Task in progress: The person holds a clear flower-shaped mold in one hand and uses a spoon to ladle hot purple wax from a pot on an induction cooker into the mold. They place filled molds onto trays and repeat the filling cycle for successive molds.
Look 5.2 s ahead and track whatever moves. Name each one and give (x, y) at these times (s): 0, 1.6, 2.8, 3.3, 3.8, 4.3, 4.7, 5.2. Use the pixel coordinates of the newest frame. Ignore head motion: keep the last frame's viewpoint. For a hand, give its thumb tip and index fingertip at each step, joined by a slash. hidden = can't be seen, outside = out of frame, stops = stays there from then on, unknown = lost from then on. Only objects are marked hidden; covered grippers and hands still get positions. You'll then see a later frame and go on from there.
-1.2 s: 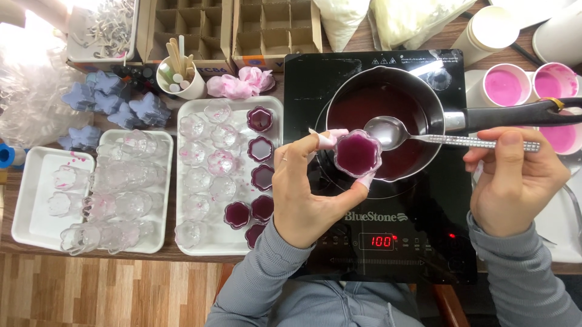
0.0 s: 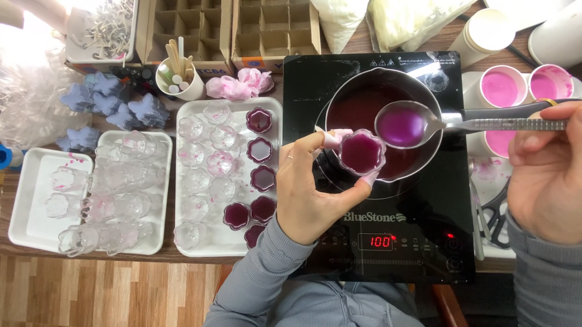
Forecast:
metal spoon with patterned handle: (477, 124) (455, 148) (302, 193) (288, 204) (251, 244) (204, 264) (197, 264) (212, 255)
clear flower-shaped mold: (361, 153) (330, 174) (179, 242) (187, 251) (200, 243) (207, 238) (213, 235) (213, 234)
left hand: (365, 177)/(334, 140) (353, 188)/(304, 154) (230, 241)/(180, 230) (230, 251)/(186, 246) (241, 246)/(194, 241) (245, 238)/(201, 239) (252, 238)/(206, 240) (248, 234)/(211, 241)
right hand: (575, 135)/(546, 143) outside/(574, 164) (357, 169)/(341, 183) (331, 184)/(318, 190) (277, 255)/(281, 237) (217, 293)/(225, 276) (207, 288)/(213, 276) (227, 272)/(229, 263)

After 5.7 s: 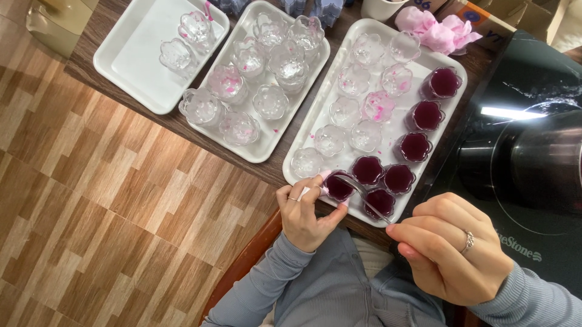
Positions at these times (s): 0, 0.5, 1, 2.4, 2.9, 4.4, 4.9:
metal spoon with patterned handle: (375, 211) (371, 209) (367, 202) (387, 198) (475, 215) outside outside
clear flower-shaped mold: (307, 163) (307, 163) (307, 163) (323, 170) (400, 178) (546, 205) (548, 201)
left hand: (345, 199)/(320, 187) (346, 198)/(322, 183) (348, 205)/(321, 183) (327, 183)/(293, 141) (386, 194)/(351, 142) (502, 225)/(500, 171) (503, 220)/(503, 170)
right hand: (394, 234)/(397, 226) (384, 232)/(388, 222) (368, 227)/(375, 216) (379, 220)/(391, 216) (492, 240)/(490, 234) outside outside

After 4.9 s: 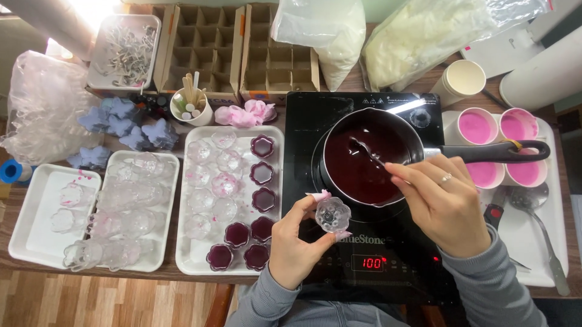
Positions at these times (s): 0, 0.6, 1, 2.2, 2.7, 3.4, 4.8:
metal spoon with patterned handle: (382, 163) (369, 192) (373, 168) (417, 167) (408, 171) (411, 169) (450, 183)
clear flower-shaped mold: (333, 215) (331, 217) (327, 216) (327, 213) (327, 208) (330, 201) (354, 185)
left hand: (343, 233)/(324, 192) (338, 235)/(322, 196) (335, 233)/(318, 196) (335, 231)/(317, 191) (332, 226)/(317, 188) (337, 220)/(317, 181) (359, 205)/(341, 164)
right hand: (394, 178)/(390, 165) (391, 204)/(383, 194) (386, 176)/(382, 170) (472, 161)/(453, 166) (456, 165)/(440, 170) (475, 168)/(456, 170) (536, 194)/(510, 201)

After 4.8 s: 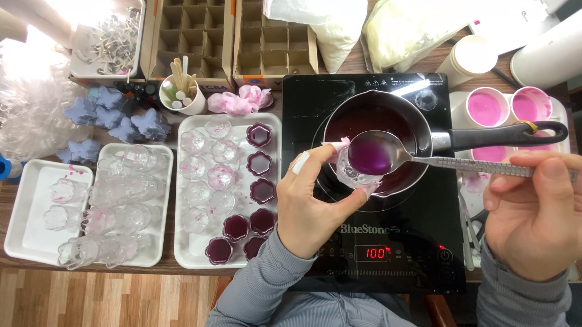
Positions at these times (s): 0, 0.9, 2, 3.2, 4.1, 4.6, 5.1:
metal spoon with patterned handle: (457, 163) (459, 164) (420, 151) (458, 150) (446, 174) (459, 141) (426, 151)
clear flower-shaped mold: (356, 170) (355, 170) (329, 175) (361, 159) (355, 163) (341, 178) (323, 185)
left hand: (362, 190)/(341, 147) (359, 191)/(336, 150) (334, 196)/(312, 155) (371, 177)/(346, 139) (358, 182)/(336, 144) (344, 205)/(326, 161) (326, 207)/(309, 170)
right hand: (550, 173)/(522, 181) (570, 184)/(537, 187) (483, 148)/(464, 151) (546, 156)/(520, 165) (523, 196)/(527, 183) (543, 160)/(513, 163) (483, 153)/(466, 160)

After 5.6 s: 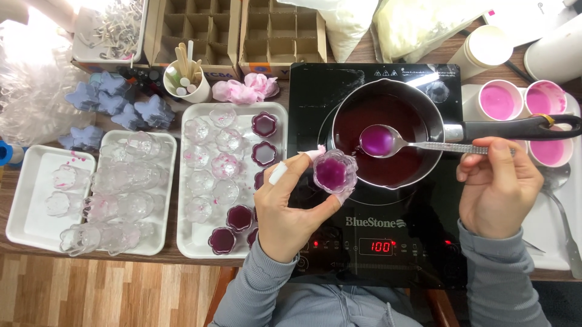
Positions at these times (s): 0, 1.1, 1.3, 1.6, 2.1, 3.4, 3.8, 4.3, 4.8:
metal spoon with patterned handle: (434, 146) (460, 161) (456, 175) (443, 193) (460, 142) (438, 140) (478, 128) (476, 144) (472, 160)
clear flower-shaped mold: (335, 172) (368, 161) (368, 163) (368, 165) (349, 169) (340, 169) (360, 159) (375, 155) (376, 156)
left hand: (339, 194)/(319, 157) (371, 182)/(350, 141) (374, 183)/(350, 145) (372, 186)/(348, 139) (354, 191)/(336, 150) (345, 191)/(326, 151) (363, 182)/(344, 141) (376, 176)/(356, 132) (378, 177)/(359, 137)
right hand: (500, 146)/(481, 152) (562, 170)/(531, 176) (570, 201)/(539, 184) (551, 243)/(526, 223) (552, 152)/(524, 164) (508, 141)/(488, 148) (564, 132)/(538, 147) (565, 143)/(536, 156) outside/(543, 185)

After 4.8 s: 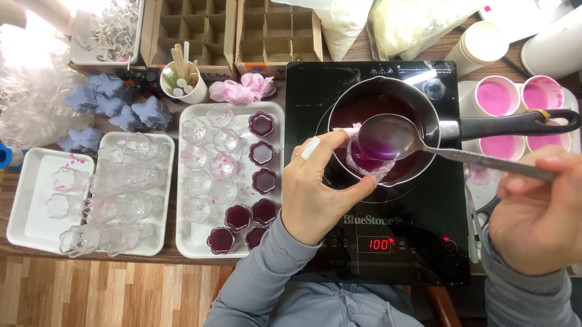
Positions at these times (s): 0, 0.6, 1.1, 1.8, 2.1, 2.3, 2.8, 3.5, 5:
metal spoon with patterned handle: (467, 157) (453, 174) (455, 138) (421, 145) (421, 141) (430, 136) (471, 123) (458, 151) (476, 142)
clear flower-shaped mold: (369, 154) (366, 159) (343, 162) (333, 160) (334, 160) (335, 159) (346, 153) (362, 148) (355, 152)
left hand: (372, 175)/(351, 136) (364, 180)/(347, 137) (347, 185)/(329, 141) (336, 182)/(318, 139) (339, 181)/(320, 139) (339, 182)/(322, 138) (349, 177)/(331, 134) (364, 171)/(341, 128) (359, 176)/(339, 132)
right hand: (577, 183)/(537, 181) (551, 201)/(536, 193) (534, 146)/(511, 156) (478, 139)/(458, 144) (485, 135)/(466, 142) (499, 134)/(480, 143) (557, 132)/(531, 143) (554, 160)/(521, 169) (577, 177)/(545, 171)

